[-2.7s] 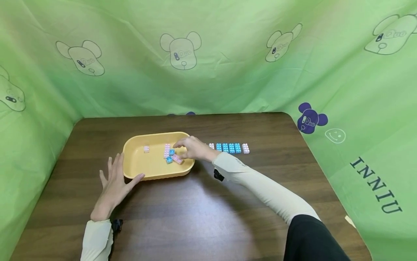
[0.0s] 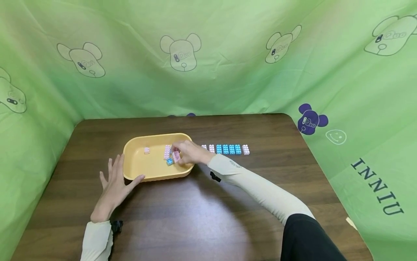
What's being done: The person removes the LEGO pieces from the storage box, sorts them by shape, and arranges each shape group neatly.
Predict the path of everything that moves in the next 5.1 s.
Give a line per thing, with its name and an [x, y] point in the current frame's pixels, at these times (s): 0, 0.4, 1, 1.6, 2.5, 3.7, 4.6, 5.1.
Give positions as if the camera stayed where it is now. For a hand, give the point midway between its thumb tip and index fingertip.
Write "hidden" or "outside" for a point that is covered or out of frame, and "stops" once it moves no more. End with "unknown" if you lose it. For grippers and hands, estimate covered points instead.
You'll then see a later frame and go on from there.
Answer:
pink 2x3 LEGO brick: [176, 156] [179, 154] [185, 151] [201, 144] [224, 144] [251, 148] stops
right hand: [186, 157] [186, 157] [195, 153] [209, 144] [233, 145] [260, 147] stops

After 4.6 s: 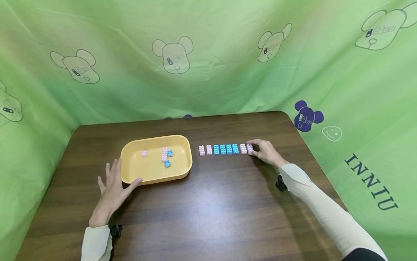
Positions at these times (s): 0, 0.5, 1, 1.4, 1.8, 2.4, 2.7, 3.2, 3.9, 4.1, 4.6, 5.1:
right hand: [259, 148] [259, 147] [255, 140] [232, 137] [212, 137] [190, 140] [181, 143] [168, 144] [156, 149] [153, 150] [156, 152] [151, 152]

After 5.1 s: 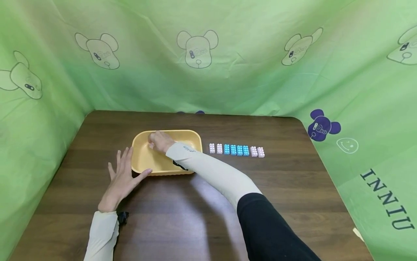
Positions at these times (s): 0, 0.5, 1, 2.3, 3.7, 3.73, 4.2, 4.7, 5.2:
small pink square LEGO brick: [150, 145] [151, 145] [153, 144] [181, 148] [213, 156] stops
right hand: [163, 145] [162, 145] [164, 144] [191, 148] [222, 156] [222, 156] [221, 158] [223, 158] [224, 154]

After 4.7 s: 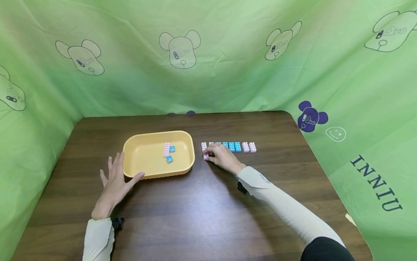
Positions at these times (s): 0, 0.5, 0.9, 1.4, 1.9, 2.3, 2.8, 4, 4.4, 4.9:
small blue square LEGO brick: [169, 159] [169, 159] [169, 159] [169, 159] [169, 159] [169, 159] [170, 160] [172, 157] [175, 156] [183, 154]
right hand: [215, 157] [216, 152] [209, 145] [194, 147] [180, 158] [177, 161] [179, 162] [180, 161] [184, 158] [190, 155]

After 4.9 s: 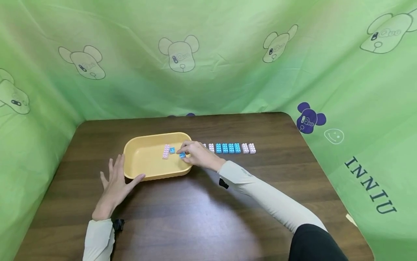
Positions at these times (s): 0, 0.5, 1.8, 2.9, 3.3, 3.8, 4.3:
small blue square LEGO brick: [182, 155] [190, 154] [212, 158] stops
right hand: [190, 156] [199, 156] [221, 159] [223, 159] [223, 155] [211, 142] [192, 142]

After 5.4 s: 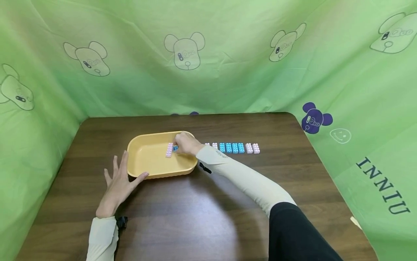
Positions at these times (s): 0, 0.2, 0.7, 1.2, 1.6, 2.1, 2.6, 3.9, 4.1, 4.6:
small blue square LEGO brick: [175, 149] [175, 148] [175, 148] [175, 148] [177, 146] [178, 147] [182, 147] [199, 146] [203, 146] [212, 151]
right hand: [189, 150] [189, 150] [186, 149] [186, 149] [185, 147] [186, 149] [191, 148] [208, 148] [211, 147] [221, 152]

